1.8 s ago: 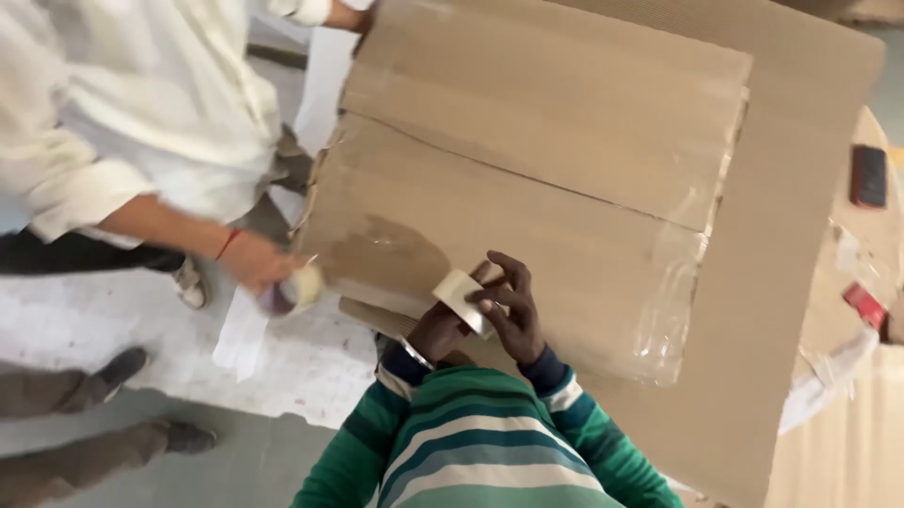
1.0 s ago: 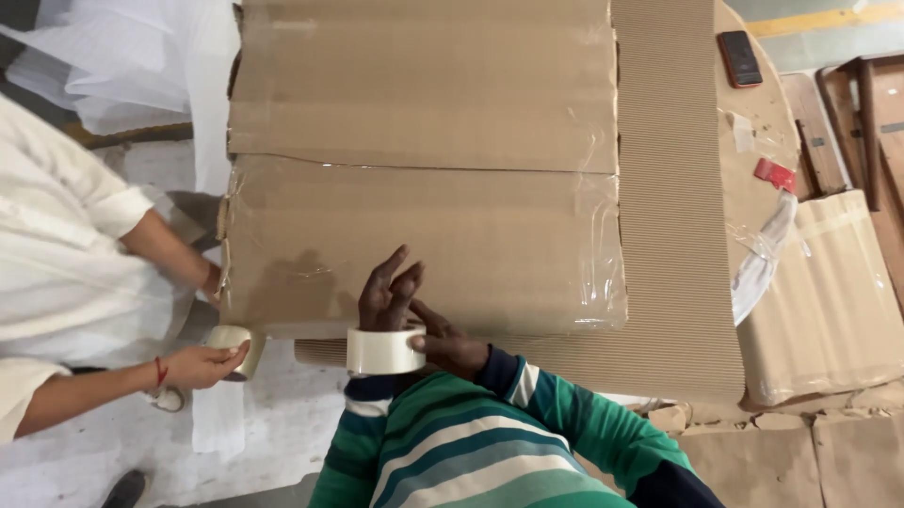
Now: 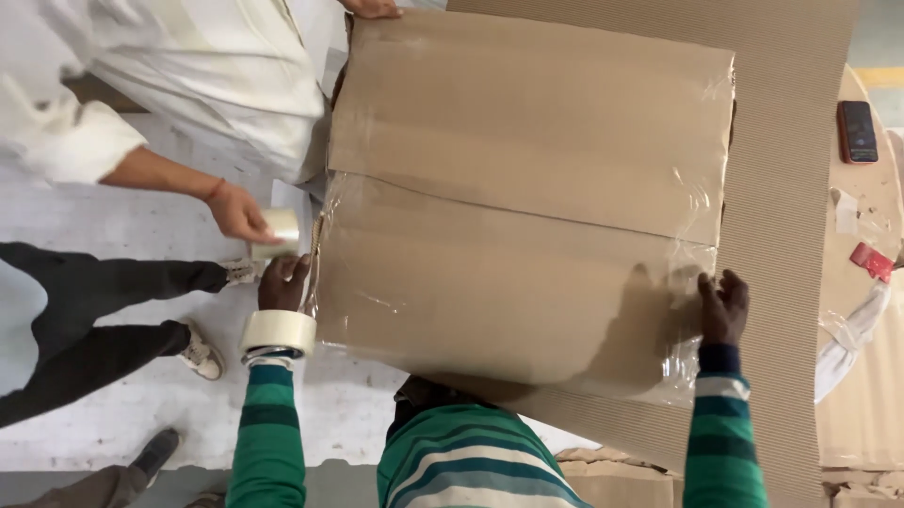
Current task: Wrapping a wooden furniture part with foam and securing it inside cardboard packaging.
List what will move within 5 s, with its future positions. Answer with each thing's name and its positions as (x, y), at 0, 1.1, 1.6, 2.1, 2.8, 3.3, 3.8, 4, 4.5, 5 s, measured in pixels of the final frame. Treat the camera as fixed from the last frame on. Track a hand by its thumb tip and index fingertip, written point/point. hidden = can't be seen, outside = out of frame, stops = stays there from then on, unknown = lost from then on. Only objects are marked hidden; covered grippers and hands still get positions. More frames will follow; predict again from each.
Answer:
roll of clear packing tape: (278, 333) (274, 295) hidden hidden (618, 336) (819, 363) (840, 296) (819, 275) (769, 240) (790, 189)
taped cardboard-wrapped package: (523, 209) (511, 226) (515, 229) (552, 283) outside outside outside outside outside (885, 308)
left hand: (307, 258)/(299, 261) (309, 261)/(325, 267) unknown
right hand: (703, 277)/(727, 270) (709, 324)/(700, 317) (693, 400)/(677, 389) outside outside outside outside outside outside (876, 430)/(852, 417)

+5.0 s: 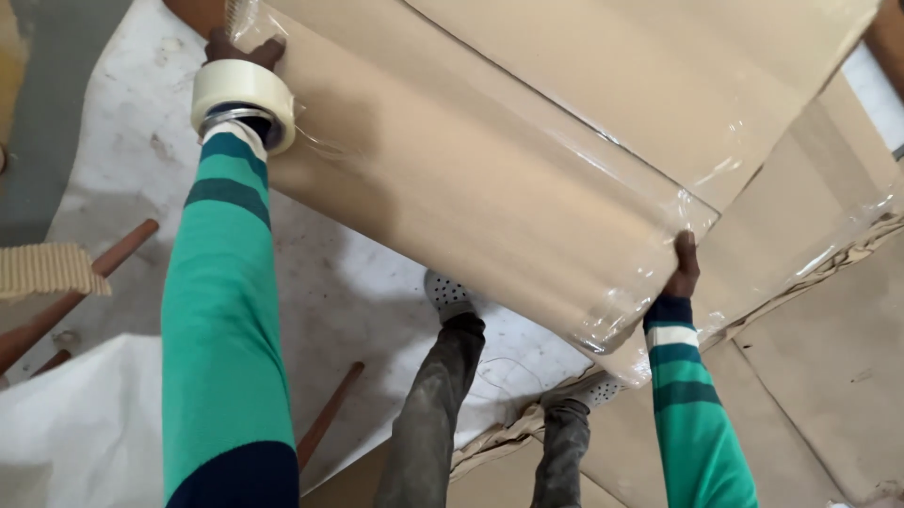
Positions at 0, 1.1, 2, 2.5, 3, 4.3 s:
roll of clear packing tape: (243, 102) (394, 489) outside outside (286, 491) outside
taped cardboard-wrapped package: (551, 99) outside stops
left hand: (283, 46)/(235, 34) (424, 437)/(408, 428) (456, 499)/(458, 491) outside (260, 455)/(199, 460) (206, 502)/(152, 504)
right hand: (687, 235)/(667, 217) (589, 334)/(586, 327) (667, 333)/(660, 312) (653, 339)/(643, 325) (583, 357)/(577, 341) (551, 365)/(550, 350)

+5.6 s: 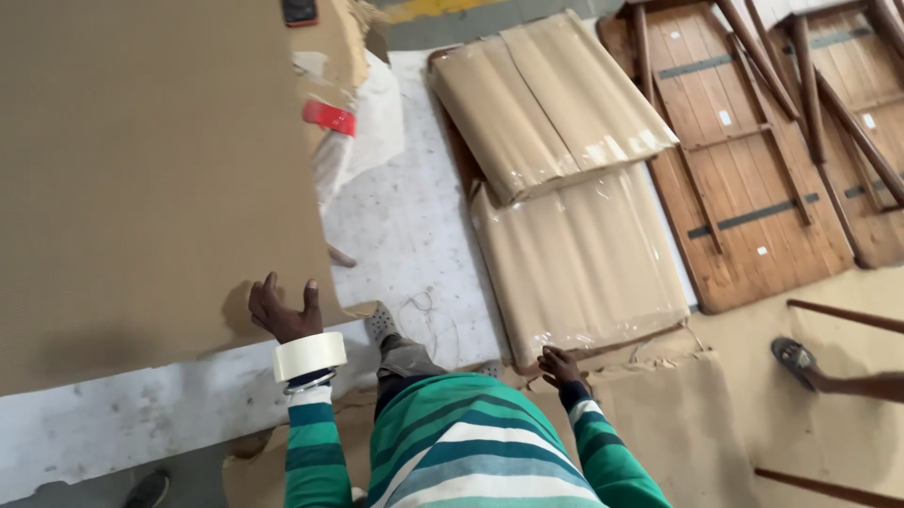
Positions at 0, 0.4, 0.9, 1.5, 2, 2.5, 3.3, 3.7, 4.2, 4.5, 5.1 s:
roll of clear packing tape: (311, 356) (267, 334) (252, 333) (312, 339) (212, 386) (207, 363) (174, 284) (158, 273) (133, 275) (132, 307) (128, 312)
white ribbed foam sheet: hidden outside outside outside outside outside outside outside outside outside (18, 31)
left hand: (317, 283)/(272, 277) (267, 257)/(205, 256) (237, 258)/(173, 268) (296, 278)/(253, 283) (195, 326)/(157, 337) (220, 285)/(192, 278) (224, 220)/(218, 199) (238, 261)/(256, 230) (209, 246)/(213, 216) (199, 293)/(190, 247) (195, 296)/(191, 249)
right hand: (544, 350)/(541, 348) (507, 318)/(505, 316) (498, 274)/(496, 272) (488, 247)/(486, 249) (484, 238)/(486, 234) (434, 256)/(452, 243) (238, 265)/(255, 223) (271, 271)/(284, 247) (291, 251)/(291, 258) (307, 281)/(319, 263) (379, 253)/(387, 252)

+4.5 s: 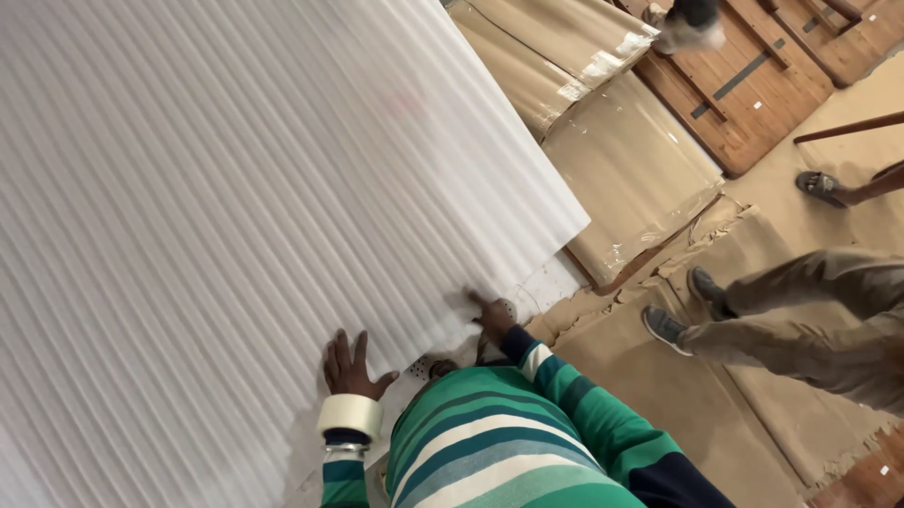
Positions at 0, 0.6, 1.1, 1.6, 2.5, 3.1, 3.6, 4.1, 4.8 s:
roll of clear packing tape: (349, 416) (348, 422) (346, 417) (337, 409) (325, 405) (321, 407) (319, 407) (331, 408) (331, 408)
white ribbed foam sheet: (247, 219) (298, 193) (339, 179) (334, 162) (332, 194) (331, 193) (323, 193) (313, 190) (314, 194)
left hand: (398, 372)/(362, 332) (389, 377)/(367, 333) (381, 364)/(361, 336) (363, 357)/(332, 341) (351, 355)/(315, 344) (350, 357)/(313, 346) (342, 357)/(315, 350) (351, 354)/(310, 337) (354, 354)/(317, 339)
right hand: (470, 314)/(466, 292) (537, 260)/(530, 255) (539, 255)/(534, 252) (530, 256)/(526, 261) (523, 258)/(521, 267) (520, 257)/(516, 261) (526, 257)/(521, 262) (519, 261)/(518, 267) (518, 261)/(516, 267)

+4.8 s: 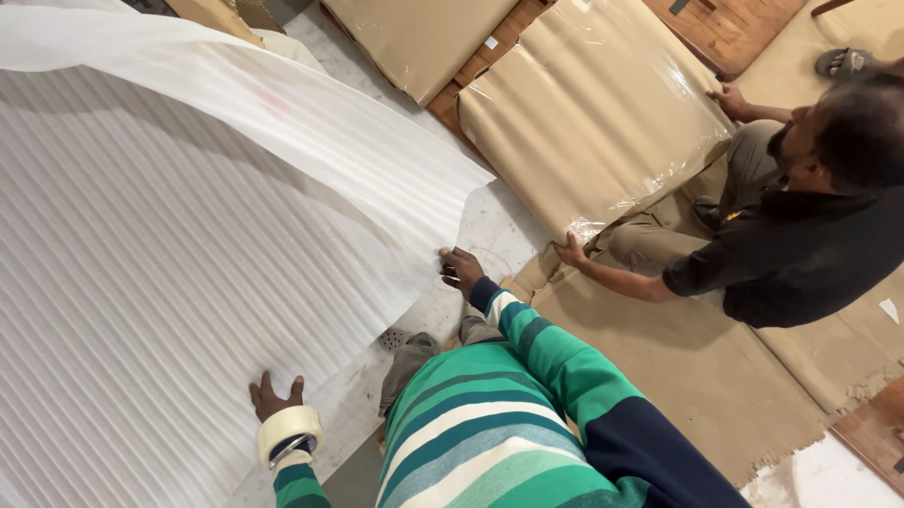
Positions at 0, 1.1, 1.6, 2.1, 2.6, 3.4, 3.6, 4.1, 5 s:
white ribbed foam sheet: (205, 237) (201, 249) (196, 258) (192, 260) (197, 258) (201, 255) (205, 253) (221, 247) (221, 247)
right hand: (441, 249)/(442, 256) (437, 250)/(440, 257) (434, 254)/(438, 262) (434, 255)/(438, 261) (437, 257)/(440, 264) (442, 259)/(445, 267) (443, 260)/(446, 267) (443, 257)/(446, 265) (461, 214)/(455, 214)

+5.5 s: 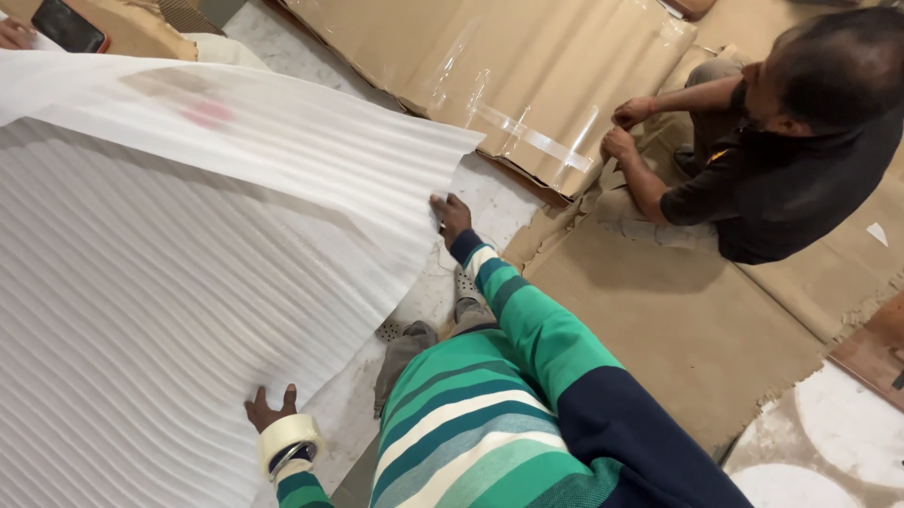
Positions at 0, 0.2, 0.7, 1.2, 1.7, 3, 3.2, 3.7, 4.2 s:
roll of clear packing tape: (290, 443) (289, 442) (312, 442) (304, 436) (279, 389) (416, 367) (420, 368) (478, 356) (576, 441)
white ribbed foam sheet: (191, 254) (183, 252) (128, 288) (143, 281) (118, 269) (432, 265) stops
wooden table leg assembly: hidden hidden hidden hidden hidden outside outside outside (796, 469)
left hand: (295, 384)/(261, 385) (295, 383)/(259, 383) (315, 388)/(282, 391) (306, 383)/(277, 389) (312, 337)/(253, 319) (440, 326)/(405, 299) (446, 329)/(417, 304) (539, 330)/(526, 290) (684, 491)/(676, 423)
right hand: (433, 193)/(432, 194) (442, 158)/(444, 163) (469, 136)/(471, 131) (516, 205)/(508, 213) (510, 283)/(506, 285) (856, 314)/(851, 311) outside outside (723, 462)/(724, 434)

